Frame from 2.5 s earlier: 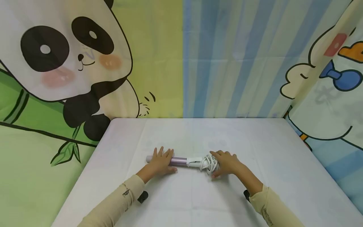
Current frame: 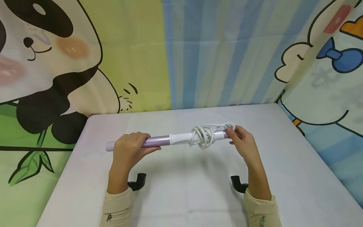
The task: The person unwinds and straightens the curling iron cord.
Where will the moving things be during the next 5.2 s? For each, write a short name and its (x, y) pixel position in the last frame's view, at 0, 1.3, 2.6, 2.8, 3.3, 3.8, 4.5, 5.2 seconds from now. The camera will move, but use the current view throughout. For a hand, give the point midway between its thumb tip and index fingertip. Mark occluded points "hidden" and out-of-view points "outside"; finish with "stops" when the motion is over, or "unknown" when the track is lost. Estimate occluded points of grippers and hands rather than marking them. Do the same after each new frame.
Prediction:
right hand: (227, 129) (231, 128) (228, 126) (234, 125) (218, 131) stops

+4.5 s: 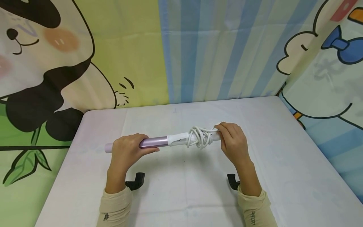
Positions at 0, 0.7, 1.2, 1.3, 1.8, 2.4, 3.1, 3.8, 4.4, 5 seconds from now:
purple and white curling iron with cord: (168, 141) (168, 141) (168, 140) (169, 142) (169, 142) (168, 143) (168, 146) (170, 145) (171, 149) (168, 148)
right hand: (218, 127) (219, 128) (219, 128) (219, 128) (217, 131) (219, 132) (218, 135) (223, 137) (226, 131) (228, 132)

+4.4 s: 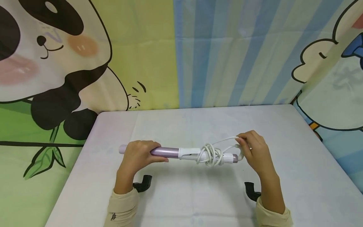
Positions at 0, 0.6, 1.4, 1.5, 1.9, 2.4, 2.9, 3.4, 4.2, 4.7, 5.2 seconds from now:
purple and white curling iron with cord: (180, 153) (177, 152) (176, 151) (176, 151) (174, 148) (172, 146) (170, 145) (171, 145) (171, 146) (171, 146) (171, 149)
left hand: (161, 157) (158, 157) (157, 156) (157, 156) (156, 154) (155, 152) (153, 151) (154, 151) (154, 152) (154, 151) (153, 154)
right hand: (237, 139) (239, 139) (238, 142) (238, 142) (234, 146) (235, 143) (222, 148) (212, 156) (218, 155) (231, 147) (241, 140)

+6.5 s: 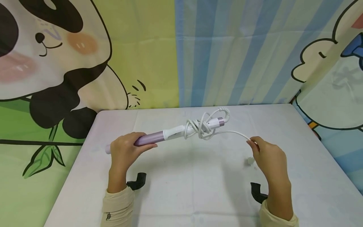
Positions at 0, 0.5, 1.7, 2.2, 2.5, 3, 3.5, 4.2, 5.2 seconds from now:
purple and white curling iron with cord: (167, 134) (160, 131) (166, 136) (167, 138) (168, 140) (168, 139) (165, 136) (167, 135) (170, 139)
left hand: (149, 142) (141, 140) (148, 143) (150, 144) (150, 145) (150, 144) (147, 142) (150, 141) (153, 144)
right hand: (250, 143) (268, 139) (234, 141) (223, 142) (232, 139) (238, 138) (234, 140) (216, 149) (238, 136)

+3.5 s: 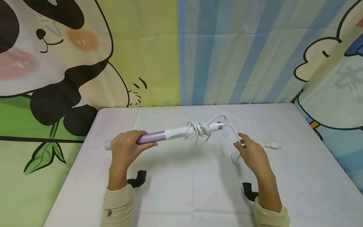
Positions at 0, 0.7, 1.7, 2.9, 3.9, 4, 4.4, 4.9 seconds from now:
right hand: (236, 140) (217, 148) (240, 135) (221, 136) (229, 137) (235, 136) (245, 133) (222, 139)

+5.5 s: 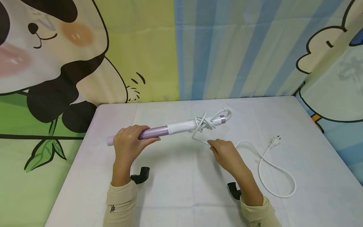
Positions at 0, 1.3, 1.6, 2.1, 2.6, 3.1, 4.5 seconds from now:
right hand: (208, 146) (254, 125) (259, 125) (261, 122) (230, 129) (225, 136) (260, 119)

